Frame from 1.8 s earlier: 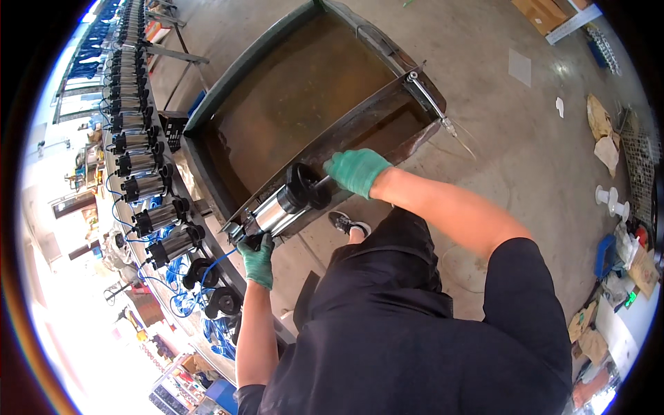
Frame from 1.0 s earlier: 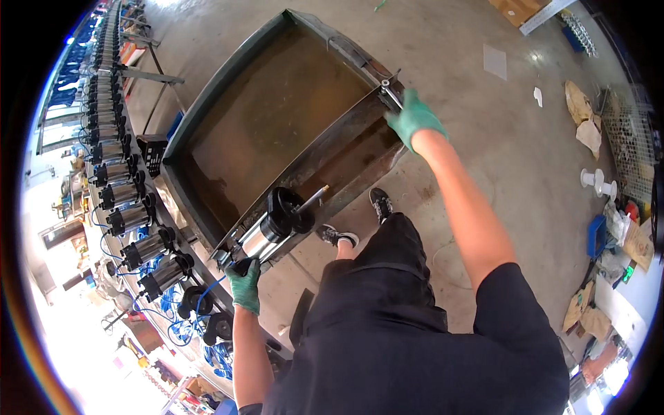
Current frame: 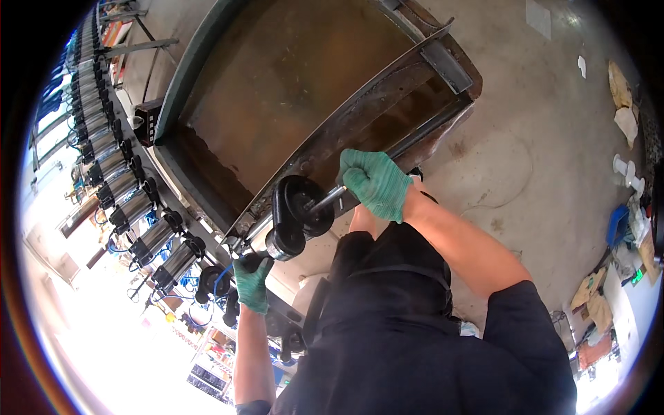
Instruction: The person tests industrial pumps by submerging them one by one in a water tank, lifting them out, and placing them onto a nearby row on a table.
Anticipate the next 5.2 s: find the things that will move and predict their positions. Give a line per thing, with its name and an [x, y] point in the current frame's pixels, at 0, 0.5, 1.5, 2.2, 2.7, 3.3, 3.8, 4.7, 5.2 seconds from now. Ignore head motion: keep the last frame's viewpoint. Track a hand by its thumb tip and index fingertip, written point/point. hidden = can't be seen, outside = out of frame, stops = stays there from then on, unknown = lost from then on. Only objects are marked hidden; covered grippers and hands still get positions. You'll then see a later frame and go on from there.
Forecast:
steel and black submersible pump: [278, 224] [279, 225] [293, 204] [270, 238] stops
metal air inflator with hose: hidden hidden [471, 72] [385, 158] stops
metal test tube with T-handle: [224, 246] [224, 246] [224, 246] [242, 234] [246, 261] [243, 263] [253, 250] [250, 253] [242, 262]
left hand: [270, 260]/[254, 255] [270, 260]/[253, 254] [281, 241]/[261, 234] [244, 236]/[241, 228] [243, 253]/[247, 247] [245, 256]/[244, 241] [261, 248]/[252, 232] [258, 251]/[255, 236] [246, 252]/[253, 248]
right hand: [345, 173]/[350, 178] [344, 171]/[349, 178] [450, 46]/[461, 35] [277, 198]/[280, 186] [277, 194]/[283, 185] stops

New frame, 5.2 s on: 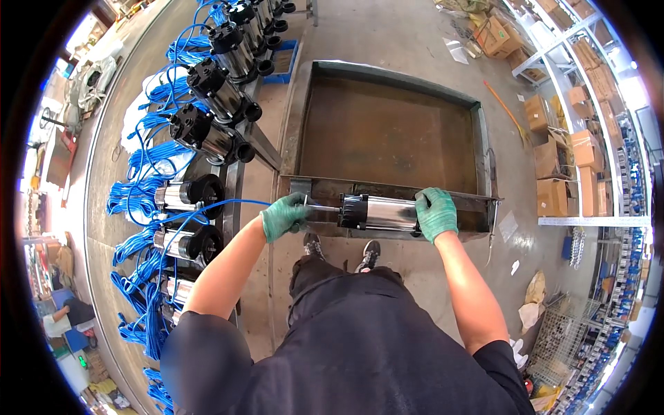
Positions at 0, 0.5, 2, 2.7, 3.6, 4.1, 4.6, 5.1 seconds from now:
metal air inflator with hose: [495, 218] [495, 218] [493, 218] [303, 230] [286, 225] [288, 226] [285, 222] [514, 242]
left hand: [311, 207]/[312, 210] [315, 218]/[307, 223] [291, 232]/[281, 207] [274, 199]/[285, 208] [279, 194]/[287, 207] [285, 197]/[291, 210] [268, 194]/[277, 200] [434, 235]/[421, 195]
right hand: [420, 196]/[422, 196] [419, 197]/[421, 198] [477, 221]/[474, 227] [397, 237]/[401, 223] [413, 207]/[414, 203] [413, 208]/[414, 205] [407, 215]/[409, 207] [489, 263]/[507, 231]

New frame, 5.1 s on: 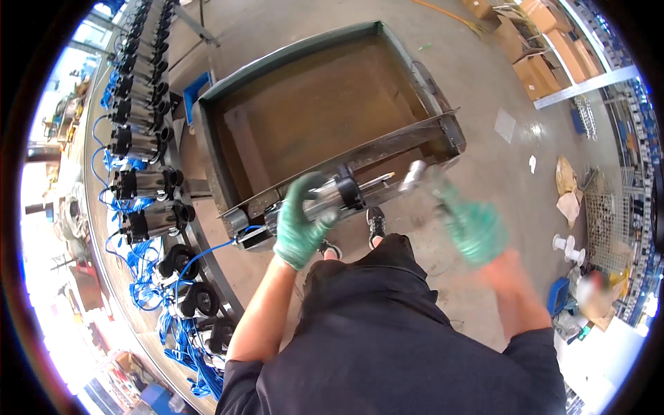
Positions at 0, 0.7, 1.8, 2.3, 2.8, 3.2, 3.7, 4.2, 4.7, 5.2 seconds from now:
steel and black submersible pump: [316, 202] [312, 200] [313, 200] [309, 204] [315, 180] [297, 99] [289, 152] [291, 155] [292, 145] [259, 139]
metal air inflator with hose: [433, 189] [398, 189] [444, 177] [454, 157] [462, 141] [456, 143] [457, 135] stops
metal test tube with T-handle: [250, 234] [250, 234] [250, 234] [254, 234] [219, 218] [209, 144] [244, 182] [235, 184] [227, 187] [196, 177]
metal test tube with brass valve tip: [377, 181] [377, 181] [377, 181] [379, 179] [403, 155] [364, 78] hidden hidden hidden hidden
coiled blue power cable: [154, 314] [154, 314] [154, 314] [154, 314] [154, 314] [154, 314] [154, 314] [154, 314] [177, 343] [153, 317]
left hand: [343, 215]/[316, 174] [348, 211]/[332, 171] [346, 209]/[331, 172] [350, 191]/[343, 190] [339, 147]/[325, 166] [311, 58]/[307, 70] [329, 124]/[328, 130] [238, 189]/[235, 181] [186, 332]/[186, 331] [147, 327]/[150, 327]
right hand: [441, 214]/[433, 168] [390, 170]/[386, 176] [430, 154]/[423, 151] [517, 87]/[516, 65] [444, 115]/[441, 102] [444, 115]/[447, 115] [331, 139]/[312, 115] [321, 139]/[319, 130] [326, 121]/[326, 116] [295, 114]/[297, 108]

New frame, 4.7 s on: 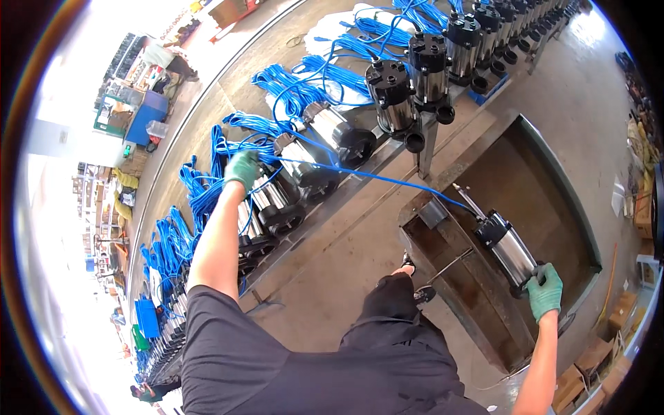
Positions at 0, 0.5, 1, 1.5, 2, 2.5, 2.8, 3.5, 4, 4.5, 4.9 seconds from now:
steel and black submersible pump: [513, 253] [521, 232] [518, 250] [501, 234] [506, 250] [501, 247] stops
metal test tube with T-handle: [468, 200] [483, 171] [505, 213] [496, 211] hidden hidden hidden hidden hidden hidden hidden
metal test tube with brass valve tip: hidden hidden hidden [520, 285] [511, 274] [495, 276] stops
coiled blue power cable: [237, 150] [274, 133] [317, 127] [317, 127] hidden hidden hidden hidden hidden hidden hidden
left hand: [254, 157]/[255, 156] [254, 128]/[254, 131] [440, 161]/[447, 151] [520, 235]/[514, 250] [516, 248]/[510, 250] [503, 249]/[498, 243] [504, 248]/[498, 242] stops
right hand: [534, 278]/[540, 280] [545, 263]/[549, 263] [530, 267]/[534, 266] [514, 252]/[522, 245] [543, 290]/[546, 289] [542, 313]/[540, 315] stops

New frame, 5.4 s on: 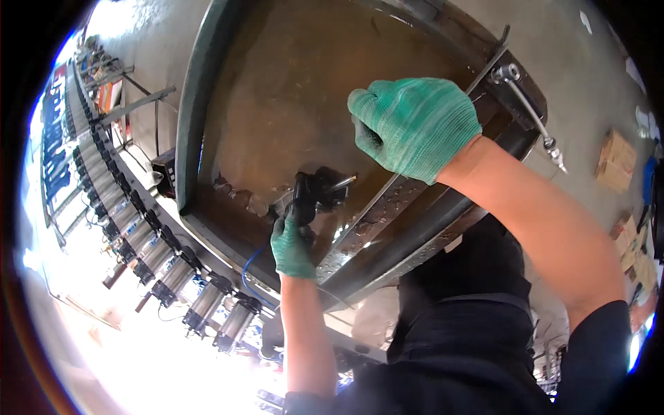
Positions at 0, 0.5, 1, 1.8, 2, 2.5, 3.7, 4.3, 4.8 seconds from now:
steel and black submersible pump: [302, 199] [304, 196] [304, 197] [302, 198] [303, 199] [295, 202] [352, 280] [355, 283] [359, 276]
metal test tube with T-handle: hidden hidden hidden hidden hidden hidden [316, 333] [322, 311] [318, 317]
metal test tube with brass valve tip: [343, 183] [343, 186] [345, 184] [345, 185] [345, 184] [336, 188] [414, 207] hidden hidden
left hand: [294, 211]/[296, 203] [301, 225]/[294, 204] [301, 231]/[300, 203] [304, 232]/[292, 206] [305, 232]/[292, 206] [286, 224]/[287, 212] [380, 298]/[377, 283] [315, 307]/[316, 297] [319, 312]/[310, 299]
right hand: [367, 121]/[371, 110] [374, 120]/[375, 114] [374, 116]/[375, 108] [373, 115]/[372, 108] [371, 116]/[371, 108] [364, 110]/[372, 104] [426, 213]/[414, 199] [378, 273]/[363, 265] [376, 263]/[367, 261]

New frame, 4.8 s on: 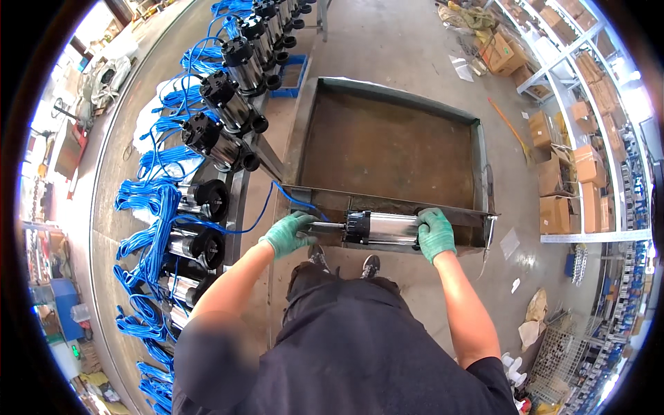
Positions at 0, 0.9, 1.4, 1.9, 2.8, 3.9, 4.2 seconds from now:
metal test tube with T-handle: [326, 225] [326, 225] [328, 225] [326, 224] [305, 194] stops
left hand: [315, 227]/[314, 215] [318, 218]/[317, 210] [316, 226]/[314, 212] [309, 218]/[309, 224] [269, 201]/[273, 181] [347, 228]/[348, 216] [357, 226]/[357, 214]
right hand: [424, 225]/[420, 222] [426, 226]/[422, 222] [426, 225]/[422, 221] [426, 227]/[422, 221] [425, 227]/[422, 222] [422, 239]/[430, 234] [433, 224]/[431, 241]

